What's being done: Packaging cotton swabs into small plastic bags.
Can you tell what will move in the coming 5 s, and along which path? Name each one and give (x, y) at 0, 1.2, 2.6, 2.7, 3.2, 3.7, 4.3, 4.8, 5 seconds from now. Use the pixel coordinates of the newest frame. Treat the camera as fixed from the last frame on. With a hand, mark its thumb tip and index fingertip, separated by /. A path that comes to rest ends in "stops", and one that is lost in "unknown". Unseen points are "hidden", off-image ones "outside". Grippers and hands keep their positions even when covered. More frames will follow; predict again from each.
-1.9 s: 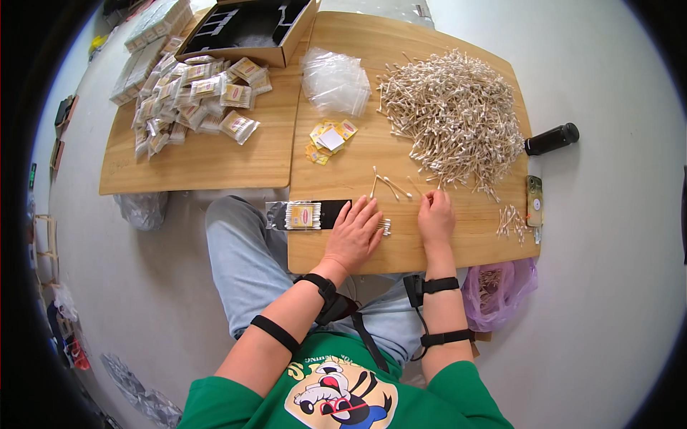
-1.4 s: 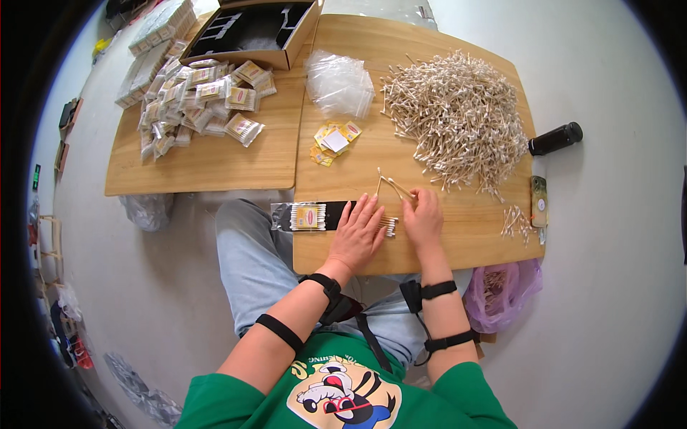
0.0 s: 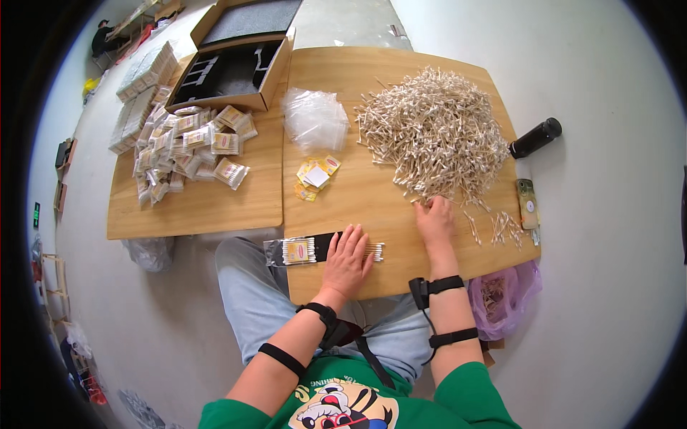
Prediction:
right hand: (420, 205)/(429, 205) (396, 213)/(398, 203) (369, 208)/(380, 204) (365, 210)/(375, 205) (468, 225)/(472, 228) (439, 219)/(445, 220) (497, 221)/(505, 218) (411, 178)/(437, 170) (405, 183)/(427, 168)

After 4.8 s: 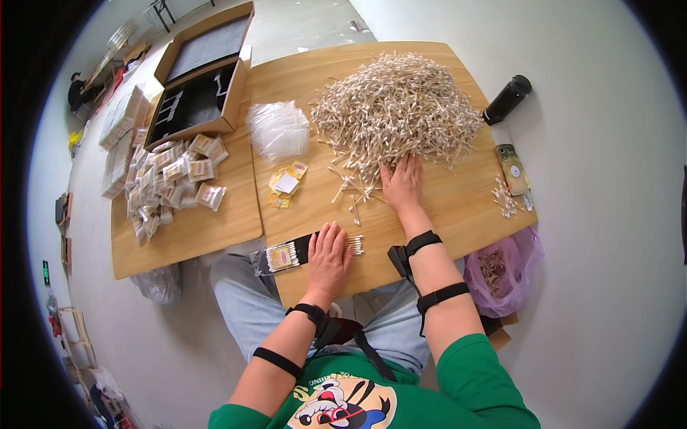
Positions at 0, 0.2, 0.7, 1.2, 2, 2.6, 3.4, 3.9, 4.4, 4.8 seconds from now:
single wooden cotton swab: hidden hidden (348, 220) (354, 237) hidden hidden hidden hidden hidden hidden
single wooden cotton swab: hidden hidden hidden hidden hidden (378, 216) (350, 222) (356, 218) (352, 236) hidden
right hand: (383, 166)/(409, 153) (376, 172)/(396, 153) (357, 225)/(364, 222) (365, 227)/(365, 221) (371, 222)/(372, 217) (384, 228)/(383, 219) (362, 227)/(364, 223) (363, 224)/(367, 219) (354, 234)/(355, 229) (445, 204)/(447, 193)

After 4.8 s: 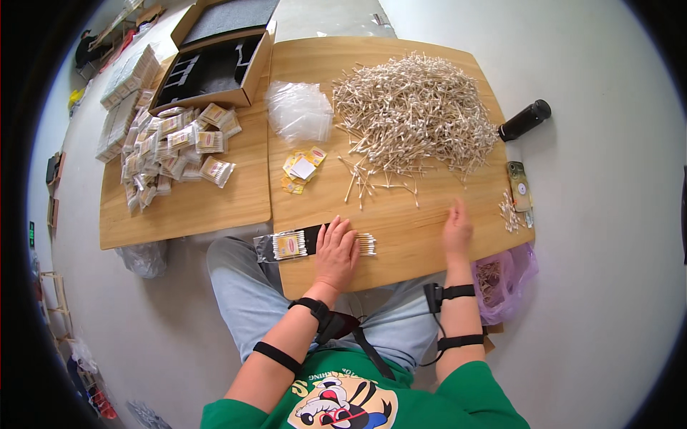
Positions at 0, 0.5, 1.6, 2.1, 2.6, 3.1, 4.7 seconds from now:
left hand: (356, 242)/(354, 233) (357, 243)/(354, 234) (355, 244)/(353, 235) (359, 239)/(353, 218) (357, 246)/(353, 225) stops
right hand: (452, 211)/(455, 200) (411, 202)/(419, 199) (387, 208)/(389, 195) (364, 225)/(367, 224) (365, 260)/(376, 229) (365, 256)/(376, 224) (385, 252)/(375, 248)

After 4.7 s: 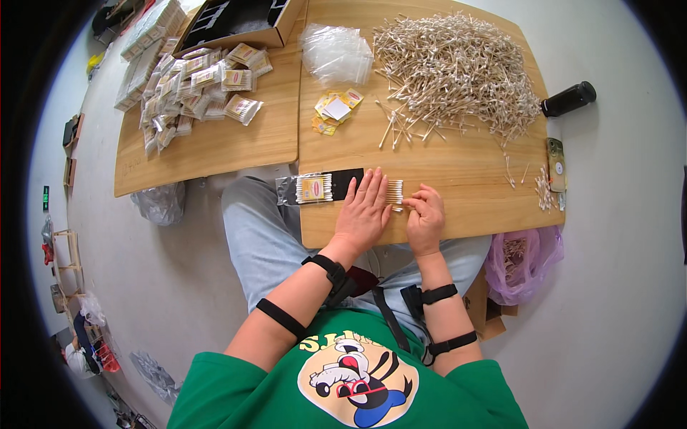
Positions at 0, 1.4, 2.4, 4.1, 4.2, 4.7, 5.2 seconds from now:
clear plastic bag of cotton swabs with yellow label: (309, 189) (309, 189) (307, 190) (322, 189) stops
aligned row of cotton swabs: (391, 193) (391, 195) (386, 191) (353, 183) (353, 184) (342, 184) hidden
right hand: (415, 208)/(406, 203) (410, 200)/(406, 187) (393, 207)/(400, 178) (361, 198)/(364, 167) (364, 199)/(365, 168) (345, 199)/(344, 168) (349, 203)/(362, 164)

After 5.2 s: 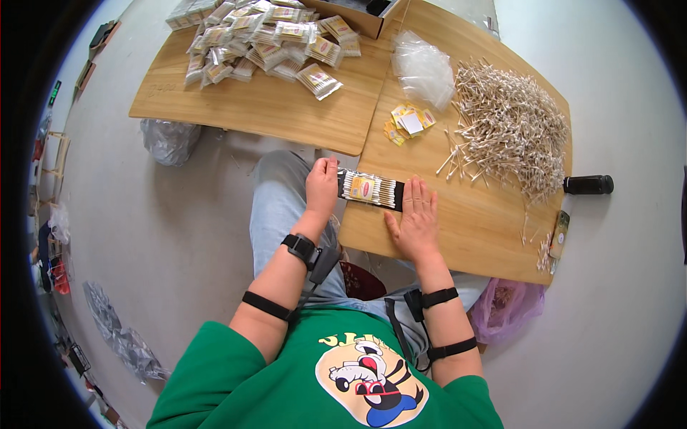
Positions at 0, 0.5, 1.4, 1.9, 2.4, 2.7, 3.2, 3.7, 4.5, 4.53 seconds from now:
small bunch of cotton swabs: hidden hidden (468, 202) (439, 213) (433, 209) (432, 209) (430, 211) (428, 217) (426, 226) (427, 226)
left hand: (337, 157)/(338, 167) (347, 156)/(344, 176) (421, 218)/(429, 202) (422, 217)/(431, 197) (415, 211)/(419, 203) (414, 208)/(416, 201) (407, 221)/(412, 214) (413, 220)/(422, 202) stops
right hand: (386, 212)/(410, 180) (359, 208)/(388, 175) (464, 219)/(476, 201) (443, 220)/(455, 203) (441, 210)/(446, 211) (441, 216)/(446, 218) (432, 220)/(438, 213) (427, 190)/(434, 189) (435, 214)/(444, 213) (430, 217)/(439, 216)

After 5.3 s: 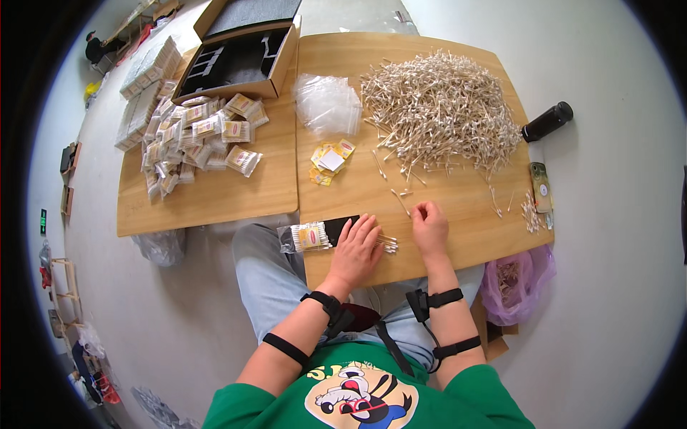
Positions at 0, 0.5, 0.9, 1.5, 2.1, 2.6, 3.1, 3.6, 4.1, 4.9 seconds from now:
single wooden cotton swab: hidden hidden (374, 168) (414, 208) (413, 208) (481, 193) (507, 189) hidden hidden hidden
right hand: (412, 209)/(417, 211) (390, 199)/(398, 193) (374, 177)/(382, 172) (428, 211)/(433, 210) (423, 217)/(428, 209) (483, 197)/(488, 196) (512, 196)/(516, 193) (505, 209)/(504, 202) (464, 195)/(468, 183) (394, 203)/(397, 200)

